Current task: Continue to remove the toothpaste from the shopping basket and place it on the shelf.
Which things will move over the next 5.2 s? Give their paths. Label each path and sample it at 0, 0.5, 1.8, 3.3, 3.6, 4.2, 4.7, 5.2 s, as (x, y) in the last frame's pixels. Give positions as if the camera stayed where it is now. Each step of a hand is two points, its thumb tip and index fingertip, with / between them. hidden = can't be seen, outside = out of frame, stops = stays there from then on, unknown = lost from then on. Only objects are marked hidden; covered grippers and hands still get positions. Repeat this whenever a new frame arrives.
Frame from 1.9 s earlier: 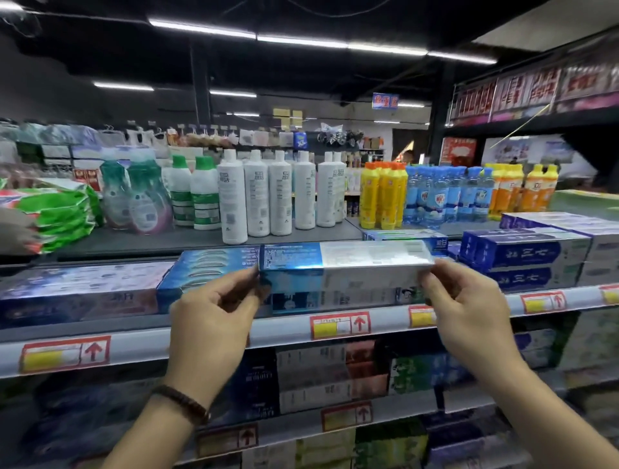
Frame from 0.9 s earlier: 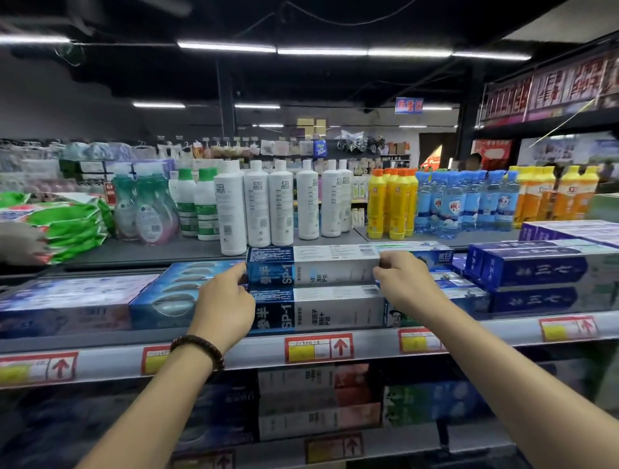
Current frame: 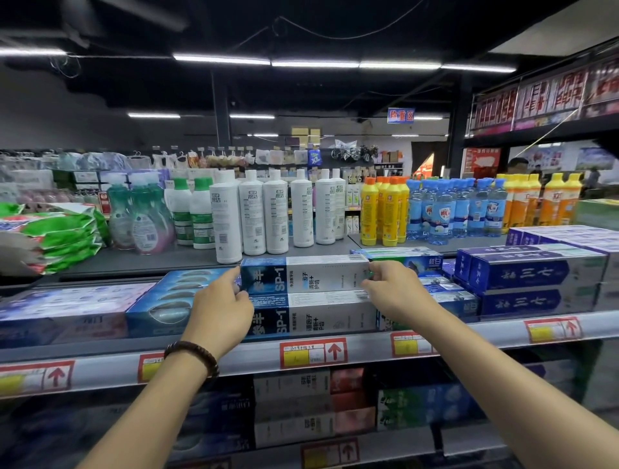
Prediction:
left hand: (238, 288)/(237, 259) (242, 289)/(239, 262) (241, 410)/(234, 410) outside outside outside outside outside
right hand: (367, 279)/(363, 261) (367, 280)/(363, 268) (341, 413)/(335, 419) outside outside outside outside outside

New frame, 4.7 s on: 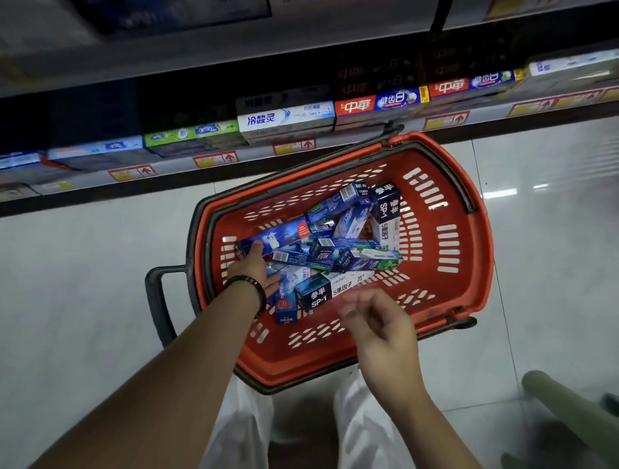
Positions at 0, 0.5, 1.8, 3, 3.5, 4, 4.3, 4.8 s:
right hand: (346, 308)/(343, 303) (346, 313)/(343, 308) (469, 252)/(555, 148) unknown

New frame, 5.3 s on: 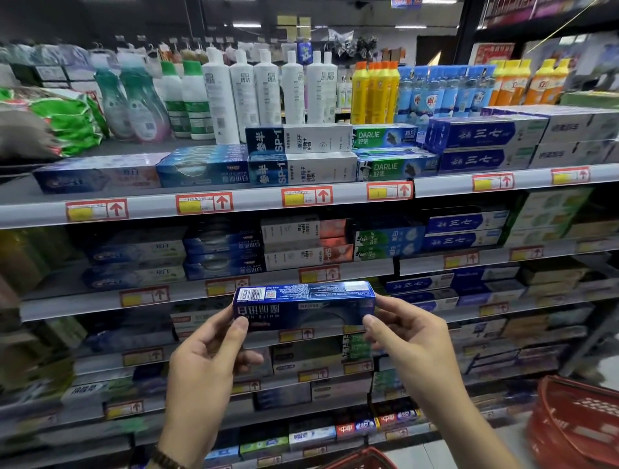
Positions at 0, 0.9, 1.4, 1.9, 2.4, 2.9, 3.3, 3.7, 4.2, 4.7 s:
dark blue White Now toothpaste box: (304, 304) (308, 305) (307, 326) (307, 349) (284, 333) (236, 300) (220, 303) (218, 298) (227, 278) (222, 267)
left hand: (241, 324)/(238, 305) (229, 312)/(248, 312) (268, 318)/(265, 300) (299, 337)/(295, 314) (265, 325)/(269, 315) (215, 306)/(222, 294) (186, 305)/(182, 289) (161, 302)/(163, 286) (168, 293)/(169, 281) (169, 277)/(169, 267)
right hand: (368, 320)/(368, 295) (371, 308)/(366, 294) (357, 287)/(351, 272) (322, 287)/(318, 270) (301, 299)/(302, 279) (293, 339)/(291, 314) (279, 331)/(284, 308) (276, 310)/(280, 298) (280, 274)/(279, 271) (269, 262)/(268, 257)

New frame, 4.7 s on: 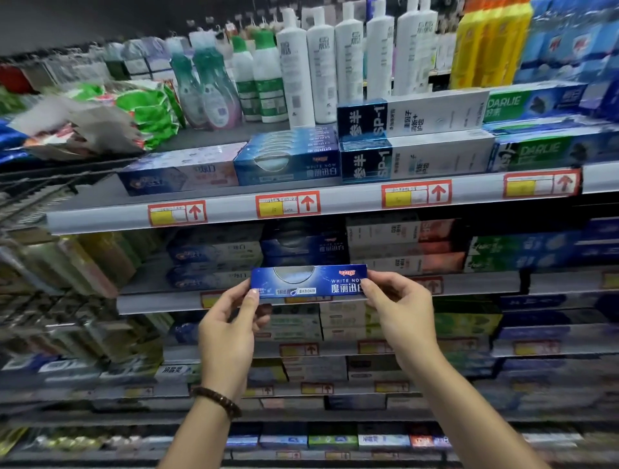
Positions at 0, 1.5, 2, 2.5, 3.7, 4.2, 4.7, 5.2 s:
dark blue White Now toothpaste box: (309, 283) (308, 264) (309, 256) stops
left hand: (251, 293)/(251, 281) (259, 268)/(255, 261) (264, 266)/(247, 258) (268, 265)/(254, 258) (283, 297)/(279, 296) (337, 344)/(336, 341) (413, 401)/(409, 398) (446, 453)/(434, 443)
right hand: (365, 280)/(364, 273) (347, 256)/(361, 246) (342, 255)/(369, 243) (341, 257)/(370, 243) (349, 296)/(350, 290) (394, 344)/(393, 340) (466, 422)/(464, 417) outside

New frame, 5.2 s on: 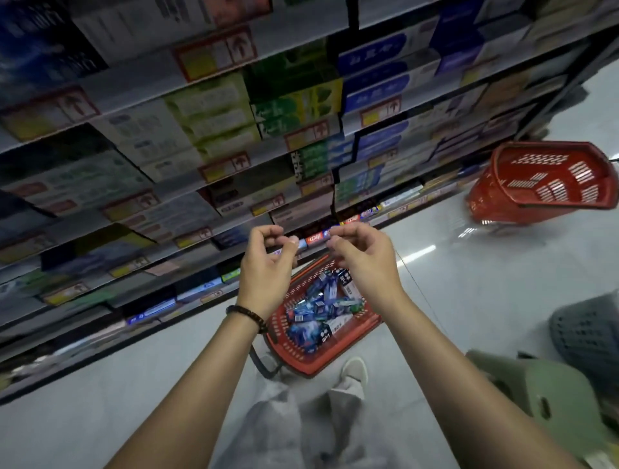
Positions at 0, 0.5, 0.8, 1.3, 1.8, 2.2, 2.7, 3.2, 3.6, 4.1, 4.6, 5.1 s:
green and blue Darlie toothpaste box: (345, 306) (345, 306) (345, 306) (345, 306) (347, 303) (347, 303) (345, 297) (344, 275) (347, 252) (382, 207) (442, 190) (462, 145)
left hand: (293, 234)/(282, 231) (315, 269)/(307, 264) (327, 292)/(321, 288) (338, 306)/(334, 301) (340, 308)/(331, 298) (341, 309)/(334, 302) (337, 298)/(329, 295) (326, 272)/(325, 273) (320, 248)/(321, 248) (335, 197)/(340, 200) (368, 186)/(379, 186) (374, 165)/(383, 158)
right hand: (332, 237)/(330, 233) (359, 263)/(356, 262) (363, 280)/(360, 281) (365, 296)/(364, 294) (366, 301)/(367, 299) (365, 302)/(366, 298) (367, 303)/(368, 299) (374, 294)/(375, 289) (383, 282)/(387, 277) (434, 233)/(453, 216) (500, 200)/(530, 180) (557, 145)/(576, 130)

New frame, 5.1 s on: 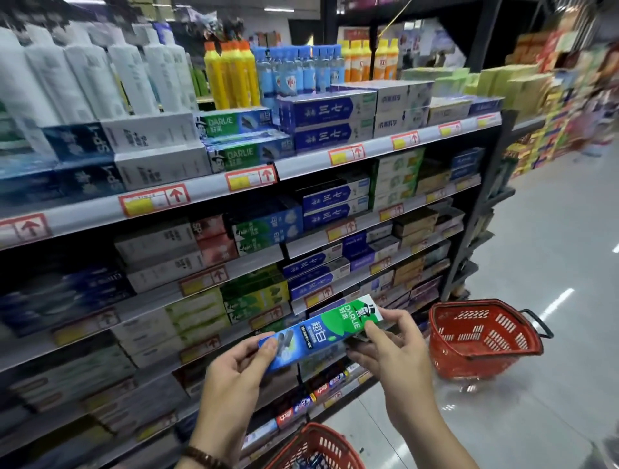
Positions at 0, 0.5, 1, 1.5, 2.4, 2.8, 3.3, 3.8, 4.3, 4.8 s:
green and blue Darlie toothpaste box: (320, 332) (295, 304) (305, 256) (310, 234) (301, 200) (279, 198) (250, 199) (232, 212) (251, 184) (250, 138)
left hand: (277, 346)/(284, 341) (250, 321)/(258, 314) (273, 268)/(278, 270) (308, 256)/(288, 228) (291, 222)/(285, 186) (283, 219)/(267, 182) (266, 208)/(241, 200) (249, 228)/(173, 186) (230, 193)/(193, 166) (212, 153)/(195, 141)
right hand: (368, 327)/(371, 320) (343, 288)/(348, 282) (344, 237)/(349, 231) (340, 213)/(343, 206) (313, 211)/(332, 205) (298, 225)/(305, 192) (296, 213)/(306, 193) (274, 213)/(280, 200) (287, 190)/(298, 177) (289, 146)/(298, 125)

